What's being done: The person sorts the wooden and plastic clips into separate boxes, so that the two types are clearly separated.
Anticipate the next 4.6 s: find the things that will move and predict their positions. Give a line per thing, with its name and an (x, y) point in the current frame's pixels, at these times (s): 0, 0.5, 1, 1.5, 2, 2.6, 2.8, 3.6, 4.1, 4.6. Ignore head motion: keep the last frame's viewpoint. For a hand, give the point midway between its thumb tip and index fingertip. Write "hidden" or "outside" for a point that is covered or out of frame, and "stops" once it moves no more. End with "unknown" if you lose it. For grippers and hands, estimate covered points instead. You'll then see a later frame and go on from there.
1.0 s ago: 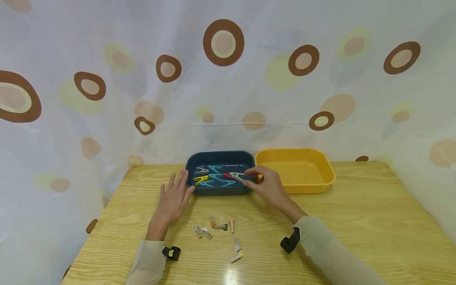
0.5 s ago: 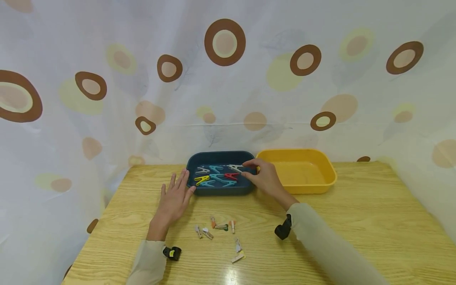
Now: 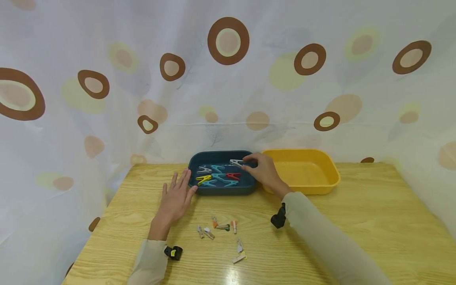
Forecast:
right hand: (247, 163) (245, 162) (243, 163) (244, 162) (246, 161) (260, 164) (267, 166) (305, 175) (318, 173) (328, 174)

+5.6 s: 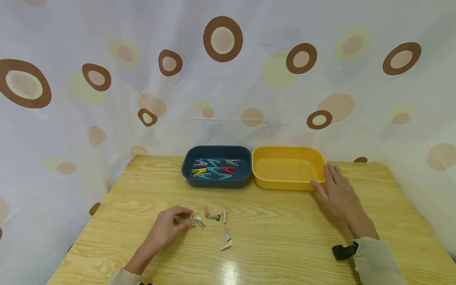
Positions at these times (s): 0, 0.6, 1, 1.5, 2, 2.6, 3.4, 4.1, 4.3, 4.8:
wooden clip with pale pink decoration: (192, 221) (193, 224) (194, 221) (191, 217) (193, 212) (199, 207) (208, 200) (223, 192) (227, 189) (239, 185)
left hand: (199, 215) (200, 220) (201, 218) (199, 215) (201, 210) (206, 205) (215, 199) (228, 191) (232, 189) (244, 185)

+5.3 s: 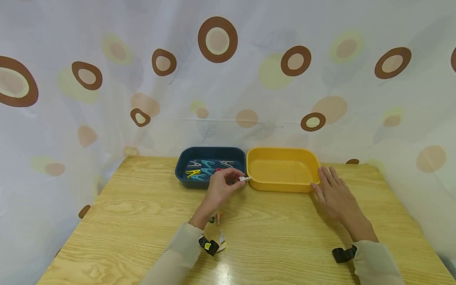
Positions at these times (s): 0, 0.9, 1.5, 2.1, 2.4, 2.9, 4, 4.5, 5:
wooden clip with pale pink decoration: (245, 179) (278, 164) (287, 166) (286, 170) stops
left hand: (249, 178) (280, 164) (289, 166) (289, 170) (289, 172) (289, 170) (280, 169) (262, 178) (241, 184)

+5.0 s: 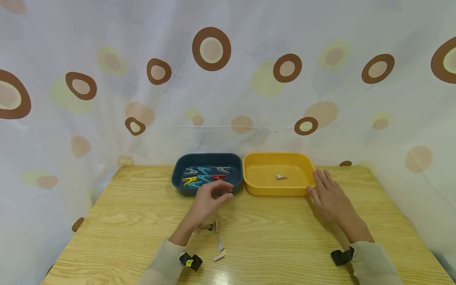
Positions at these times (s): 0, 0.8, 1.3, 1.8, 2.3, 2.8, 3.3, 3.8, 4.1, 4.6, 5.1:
wooden clip with orange decoration: (198, 222) (198, 222) (198, 222) (198, 222) (201, 222) (204, 217) (204, 214) (207, 208) (214, 203) (222, 194) (239, 185)
left hand: (239, 190) (213, 195) (206, 203) (204, 211) (206, 215) (208, 213) (208, 211) (212, 205) (218, 202) (226, 194) (241, 186)

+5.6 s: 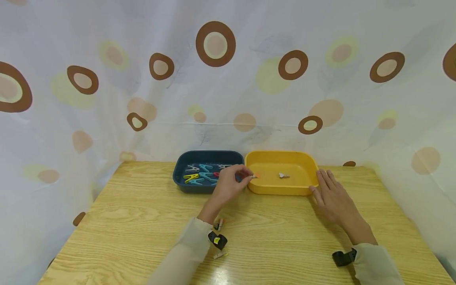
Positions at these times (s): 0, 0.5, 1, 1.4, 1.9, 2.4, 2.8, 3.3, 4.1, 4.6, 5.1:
wooden clip with orange decoration: (256, 176) (270, 169) (277, 169) (276, 168) (276, 171) (276, 174) (276, 174) (273, 179) stops
left hand: (257, 175) (271, 169) (277, 168) (277, 167) (276, 170) (275, 171) (275, 172) (275, 168) (267, 170) (250, 174) (232, 185)

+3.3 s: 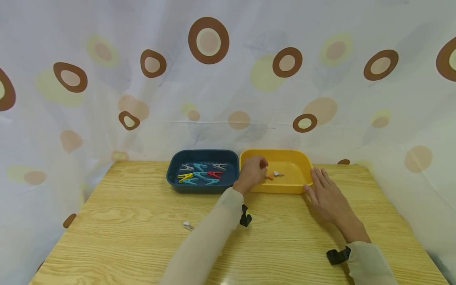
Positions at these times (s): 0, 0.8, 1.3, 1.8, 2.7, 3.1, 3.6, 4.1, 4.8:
left hand: (270, 167) (262, 169) (245, 173) (227, 184) (202, 207) (200, 214) (196, 219) (195, 222) (194, 223)

